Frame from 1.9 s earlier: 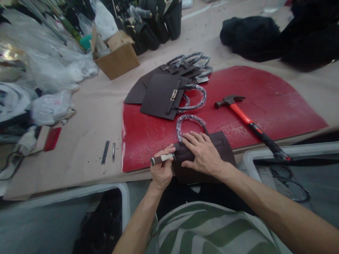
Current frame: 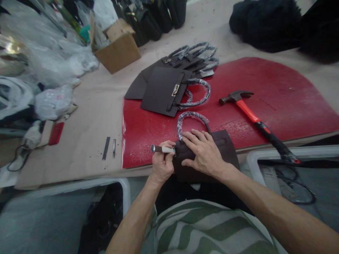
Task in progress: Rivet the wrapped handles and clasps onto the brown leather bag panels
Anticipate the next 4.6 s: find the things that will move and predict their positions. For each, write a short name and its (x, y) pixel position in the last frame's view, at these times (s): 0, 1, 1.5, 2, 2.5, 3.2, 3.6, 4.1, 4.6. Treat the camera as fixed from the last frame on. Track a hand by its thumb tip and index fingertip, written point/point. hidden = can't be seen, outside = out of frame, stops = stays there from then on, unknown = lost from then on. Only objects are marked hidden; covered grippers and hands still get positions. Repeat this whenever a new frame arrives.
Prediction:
brown leather bag panel with wrapped handle: (206, 157) (206, 166) (206, 166) (206, 166) (206, 166) (208, 168) (206, 167) (203, 160) (205, 159)
claw hammer with orange and black handle: (256, 120) (256, 122) (314, 109) (239, 166) (260, 129) stops
wide metal chisel punch with pale tip: (163, 150) (175, 144) (176, 143) (179, 145) (174, 146) (169, 150) (166, 151) (166, 151) (206, 135)
left hand: (173, 151)/(174, 150) (176, 152)/(180, 148) (177, 151)/(180, 149) (178, 151)/(180, 149) (176, 152)/(180, 147) (175, 153)/(178, 150) (175, 152)/(177, 151) (177, 153)/(177, 151) (218, 139)/(217, 137)
right hand: (182, 161)/(181, 139) (260, 130)/(266, 132) (276, 143)/(275, 150) (262, 180)/(271, 184) (262, 134)/(264, 140) (219, 158)/(221, 133) (219, 155)/(219, 134) stops

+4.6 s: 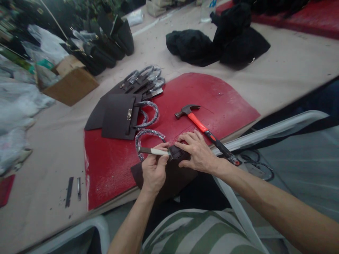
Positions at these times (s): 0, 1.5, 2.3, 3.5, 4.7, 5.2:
brown leather bag panel with wrapped handle: (166, 172) (170, 173) (170, 174) (170, 176) stops
claw hammer with orange and black handle: (205, 131) (205, 131) (205, 131) (205, 131) (207, 131) (271, 132)
wide metal chisel punch with pale tip: (155, 152) (163, 148) (168, 153) (171, 154) (174, 154) (174, 152)
left hand: (165, 153)/(166, 151) (170, 152)/(172, 147) (174, 154)/(176, 151) (176, 156)/(178, 152) (177, 155)/(180, 152) (176, 155)/(179, 155)
right hand: (179, 164)/(174, 145) (182, 164)/(175, 144) (181, 163)/(175, 146) (182, 162)/(175, 146) (212, 139)/(211, 135) (236, 146)/(243, 156)

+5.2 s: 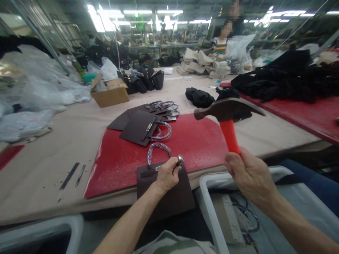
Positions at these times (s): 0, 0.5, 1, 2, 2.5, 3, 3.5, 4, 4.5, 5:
claw hammer with orange and black handle: (235, 153) (216, 154) (205, 154) (196, 150) stops
wide metal chisel punch with pale tip: (180, 160) (179, 161) (180, 160) (85, 158) (90, 160) stops
left hand: (178, 167)/(180, 167) (177, 167)/(180, 167) (178, 167)/(180, 166) (92, 166)/(90, 172) (86, 164)/(85, 169) (146, 174)/(146, 173) (142, 170)/(141, 176) (140, 167)/(141, 168) (143, 170)/(144, 164) (93, 167)/(96, 165)

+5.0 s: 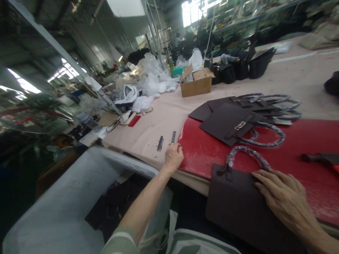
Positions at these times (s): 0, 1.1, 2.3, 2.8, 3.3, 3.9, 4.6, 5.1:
claw hammer with orange and black handle: (329, 163) (329, 163) (329, 163) (329, 163) (329, 163) (329, 163) (329, 163) outside
flat dark steel punch: (159, 143) hidden (230, 180) (235, 185) (237, 184) (238, 182) (244, 183) (246, 182)
right hand: (260, 185)/(249, 173) (249, 198)/(249, 176) (247, 199)/(248, 178) (248, 199)/(249, 179) (249, 199)/(249, 179) (250, 199)/(249, 179) outside outside

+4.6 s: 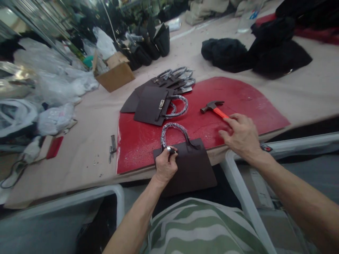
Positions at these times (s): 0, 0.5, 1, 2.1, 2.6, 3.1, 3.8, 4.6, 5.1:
claw hammer with orange and black handle: (232, 125) (227, 127) (222, 150) (218, 132) (214, 131) (214, 131) (214, 131) (216, 130) (227, 120)
right hand: (219, 131)/(220, 122) (220, 128)/(225, 128) (214, 151)/(230, 161) (210, 135)/(210, 133) (182, 159)/(178, 144) (181, 156)/(178, 144) (182, 157)/(178, 144) (222, 139)/(223, 137) (216, 123)/(223, 133)

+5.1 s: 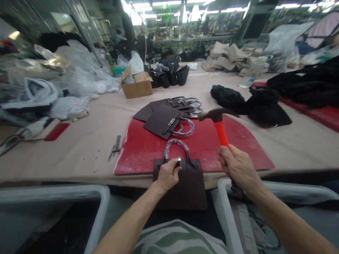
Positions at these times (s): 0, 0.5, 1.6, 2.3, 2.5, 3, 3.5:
claw hammer with orange and black handle: (226, 149) (264, 165) (213, 156) stops
flat dark steel punch: (179, 162) (179, 162) (132, 150) (102, 149) (102, 150) (104, 155) (104, 155)
thin silver hole punch: (111, 153) (111, 153) (111, 153) (111, 153) (110, 149) (148, 151) (172, 159)
left hand: (178, 166)/(181, 163) (178, 166)/(180, 164) (141, 151)/(138, 150) (110, 152)/(109, 153) (110, 155)/(109, 156) (150, 152)/(147, 148) (173, 160)/(173, 160)
right hand: (218, 148)/(221, 158) (243, 166)/(244, 175) (179, 172)/(179, 158) (178, 169)/(178, 157) (178, 171)/(178, 158) stops

